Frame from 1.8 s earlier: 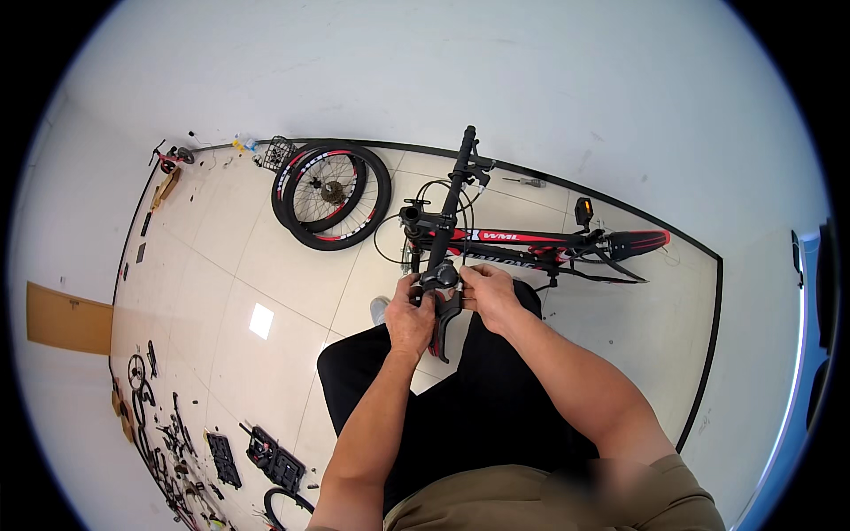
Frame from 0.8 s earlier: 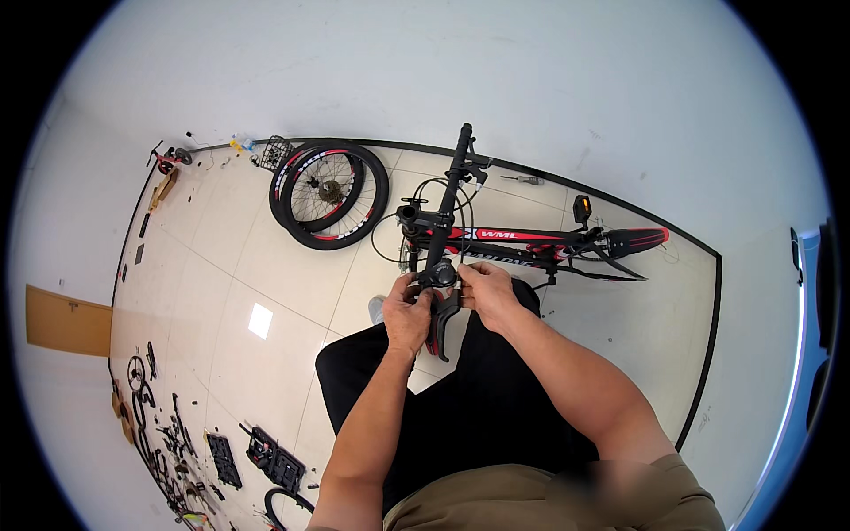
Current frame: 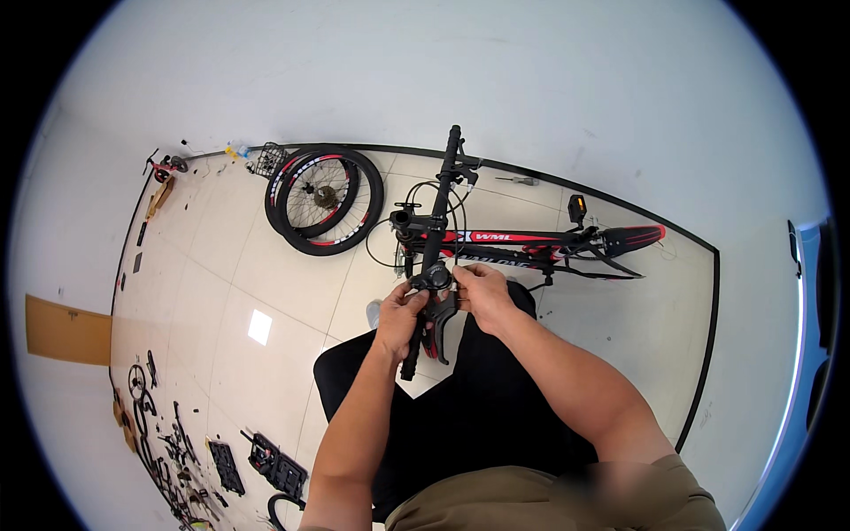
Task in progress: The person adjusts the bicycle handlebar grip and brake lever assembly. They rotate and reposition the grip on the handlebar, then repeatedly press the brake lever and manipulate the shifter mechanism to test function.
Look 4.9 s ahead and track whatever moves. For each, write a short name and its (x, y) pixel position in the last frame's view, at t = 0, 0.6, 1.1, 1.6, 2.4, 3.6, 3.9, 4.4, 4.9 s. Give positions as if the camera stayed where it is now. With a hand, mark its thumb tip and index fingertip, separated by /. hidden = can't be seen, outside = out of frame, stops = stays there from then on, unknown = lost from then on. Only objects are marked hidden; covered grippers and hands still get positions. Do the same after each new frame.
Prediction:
left hand: (425, 291)/(425, 284) (416, 281)/(440, 284) (428, 273)/(455, 280) (432, 269)/(452, 279) (428, 269)/(448, 278) (432, 275)/(449, 276) (432, 274)/(448, 277) (426, 273)/(444, 276) (425, 299)/(426, 276)
right hand: (455, 267)/(454, 274) (466, 270)/(464, 275) (461, 270)/(470, 272) (433, 283)/(452, 268) (436, 301)/(453, 277) (439, 294)/(457, 271) (457, 293)/(456, 275) (478, 249)/(477, 255) (594, 233)/(572, 242)

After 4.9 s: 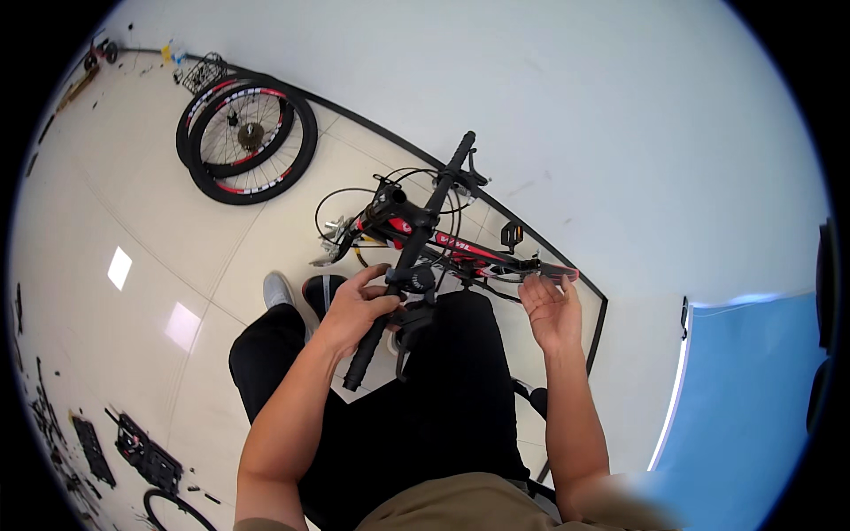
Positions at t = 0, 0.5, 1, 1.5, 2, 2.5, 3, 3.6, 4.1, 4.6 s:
left hand: (398, 300)/(391, 270) (380, 297)/(369, 273) (372, 286)/(360, 274) (368, 286)/(356, 274) (375, 288)/(364, 275) (376, 292)/(365, 278) (379, 296)/(363, 280) (384, 292)/(365, 268) (380, 294)/(363, 269) (378, 293)/(371, 272)
right hand: (565, 275)/(540, 276) (575, 269)/(552, 263) (586, 260)/(579, 285) (615, 267)/(602, 301) (607, 261)/(591, 292) (602, 265)/(588, 301) (600, 264)/(587, 301) (471, 274)/(447, 278) (428, 295)/(410, 292) (414, 309)/(401, 299)

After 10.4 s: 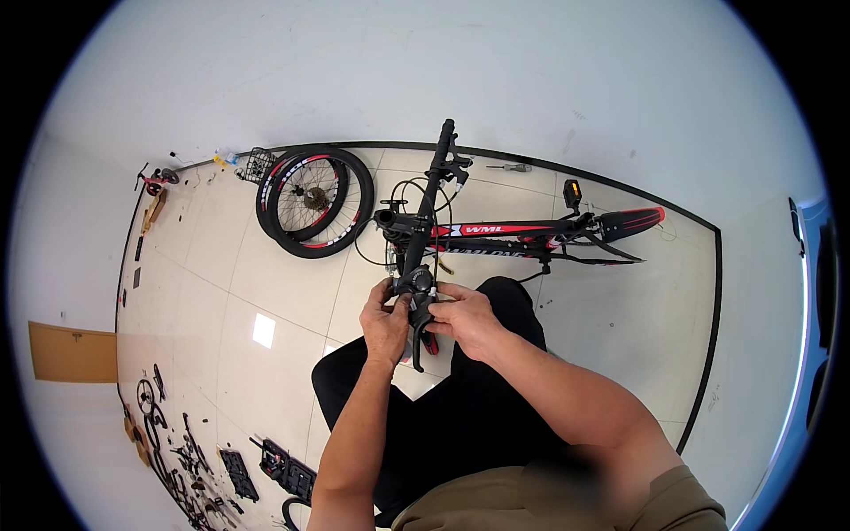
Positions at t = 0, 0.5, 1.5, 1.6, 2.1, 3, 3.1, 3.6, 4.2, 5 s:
left hand: (405, 296)/(393, 279) (407, 296)/(393, 279) (407, 295)/(395, 281) (406, 295)/(393, 280) (409, 293)/(400, 283) (396, 276)/(424, 288) (403, 274)/(427, 288) (413, 272)/(435, 276) (415, 277)/(432, 281) (419, 277)/(442, 280)
right hand: (431, 306)/(427, 291) (430, 306)/(428, 290) (430, 306)/(427, 289) (431, 306)/(427, 288) (433, 305)/(428, 290) (443, 307)/(441, 291) (448, 305)/(447, 289) (447, 282)/(448, 284) (449, 274)/(449, 277) (469, 266)/(463, 260)

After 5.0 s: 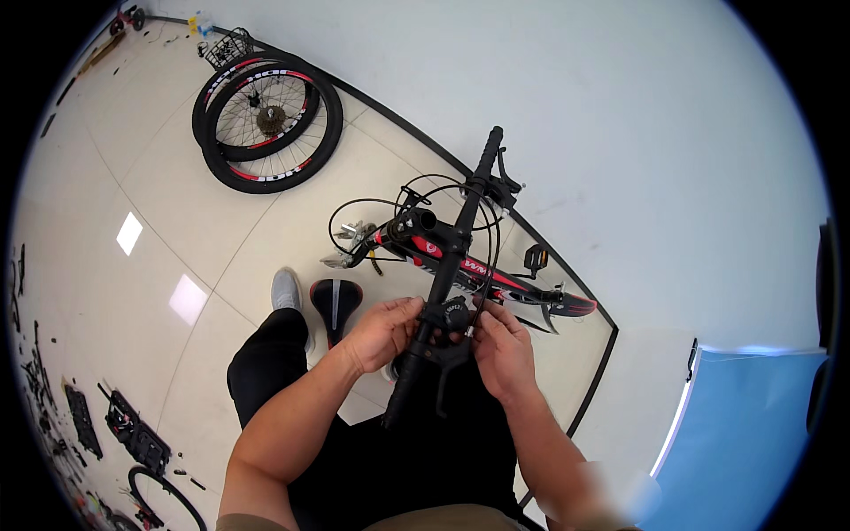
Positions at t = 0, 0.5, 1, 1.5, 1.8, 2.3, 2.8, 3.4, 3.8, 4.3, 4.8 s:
left hand: (416, 296)/(437, 309) (431, 291)/(453, 307) (430, 287)/(454, 304) (429, 278)/(455, 301) (436, 283)/(456, 305) (439, 286)/(459, 310) (440, 291)/(450, 316) (442, 296)/(448, 308) (443, 299)/(450, 298) stops
right hand: (486, 312)/(475, 300) (480, 326)/(480, 301) (491, 323)/(496, 300) (443, 332)/(443, 308) (442, 332)/(443, 301) (436, 334)/(434, 306) (474, 319)/(496, 304) (432, 308)/(457, 301) (446, 331)/(461, 303) (439, 336)/(460, 303) (461, 339)/(453, 314)

